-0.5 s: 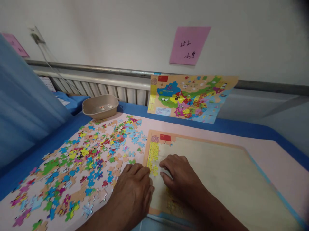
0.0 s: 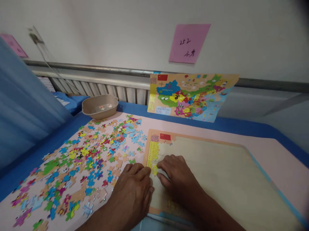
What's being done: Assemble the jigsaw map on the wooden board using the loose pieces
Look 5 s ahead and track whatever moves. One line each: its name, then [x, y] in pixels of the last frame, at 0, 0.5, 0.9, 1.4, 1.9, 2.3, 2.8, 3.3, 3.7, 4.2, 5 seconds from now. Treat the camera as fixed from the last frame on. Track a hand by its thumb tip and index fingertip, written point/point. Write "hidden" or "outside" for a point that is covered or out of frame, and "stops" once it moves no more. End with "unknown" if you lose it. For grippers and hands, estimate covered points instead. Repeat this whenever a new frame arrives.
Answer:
yellow jigsaw piece with printed text: [155, 171] [156, 171] [155, 171] [154, 171] [154, 170] [154, 170] [154, 170] [154, 170] [154, 170] [155, 170] [169, 184]
left hand: [150, 185]/[152, 188] [150, 185]/[152, 188] [150, 185]/[152, 188] [150, 185]/[152, 188] [150, 184]/[152, 188] [150, 185]/[151, 190] [151, 186]/[151, 190] [136, 162]/[140, 167] stops
right hand: [160, 171]/[158, 170] [161, 171]/[159, 170] [159, 172]/[158, 171] [159, 172]/[158, 171] [158, 172]/[157, 169] [158, 171]/[156, 172] [159, 170]/[157, 170] [159, 170]/[157, 171] [160, 170]/[157, 170] [161, 169]/[158, 170] [178, 185]/[170, 181]

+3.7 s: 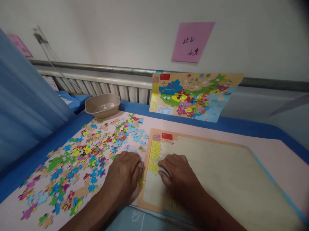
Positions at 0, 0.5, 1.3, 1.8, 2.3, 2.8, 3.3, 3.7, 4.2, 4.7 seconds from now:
yellow jigsaw piece with printed text: [156, 169] [157, 169] [170, 183] [167, 172] [166, 172] [167, 171] [165, 176] [163, 184] stops
yellow jigsaw piece: [141, 183] [141, 183] [141, 183] [141, 183] [141, 183] [141, 183] [141, 183] [140, 183] [141, 183] [144, 176]
left hand: [139, 162]/[141, 167] [140, 162]/[141, 168] [139, 162]/[140, 168] [139, 162]/[140, 167] [139, 163]/[140, 167] [139, 163]/[141, 166] [128, 170]/[133, 175] [131, 182]/[133, 184] [130, 181]/[133, 182] [138, 177]/[141, 175]
right hand: [162, 169]/[159, 169] [163, 168]/[160, 169] [180, 184]/[172, 180] [175, 171]/[170, 170] [174, 174]/[172, 171] [174, 173]/[172, 172] [174, 179]/[171, 177] [174, 188]/[171, 184] [174, 186]/[172, 183] [171, 178]/[170, 177]

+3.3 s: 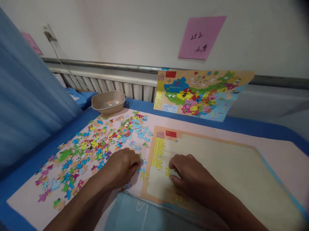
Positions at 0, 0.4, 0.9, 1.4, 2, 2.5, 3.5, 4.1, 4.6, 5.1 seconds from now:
yellow jigsaw piece with printed text: [168, 172] [166, 179] [166, 180] [166, 180] [166, 180] [166, 180] [167, 178] [166, 178] [166, 176] [166, 175]
yellow jigsaw piece: [144, 175] [144, 176] [145, 176] [148, 170] [156, 179] [160, 190] [154, 182] [154, 185] [155, 188] [154, 188]
left hand: [133, 164]/[137, 169] [135, 175]/[137, 177] [134, 174]/[137, 175] [142, 171]/[145, 169] [154, 179]/[154, 176] [151, 185]/[157, 191] [147, 174]/[151, 178] [147, 183]/[144, 186] [147, 190]/[144, 190] [146, 187]/[144, 188]
right hand: [177, 175]/[174, 173] [177, 183]/[174, 179] [177, 182]/[175, 178] [174, 174]/[173, 172] [174, 169]/[174, 170] [178, 164]/[177, 167] [172, 185]/[169, 175] [172, 183]/[171, 176] [173, 179]/[171, 175] [173, 178]/[171, 174]

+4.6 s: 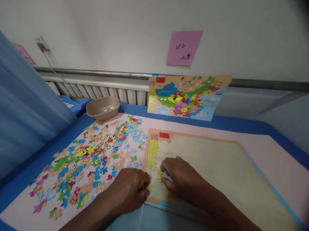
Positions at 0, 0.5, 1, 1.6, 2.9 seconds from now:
yellow jigsaw piece with printed text: [160, 175] [160, 175] [162, 172] [162, 163] [160, 176]
left hand: [143, 190]/[139, 191] [141, 187]/[140, 189] [142, 183]/[140, 187] [142, 182]/[141, 186] [85, 140]/[87, 141]
right hand: [167, 178]/[165, 175] [167, 177]/[165, 173] [169, 174]/[166, 171] [168, 166]/[167, 165] [168, 178]/[167, 178]

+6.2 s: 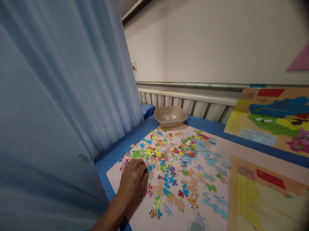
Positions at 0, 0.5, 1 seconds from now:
left hand: [145, 172]/[149, 172] [140, 169]/[143, 170] [81, 156]/[89, 154]

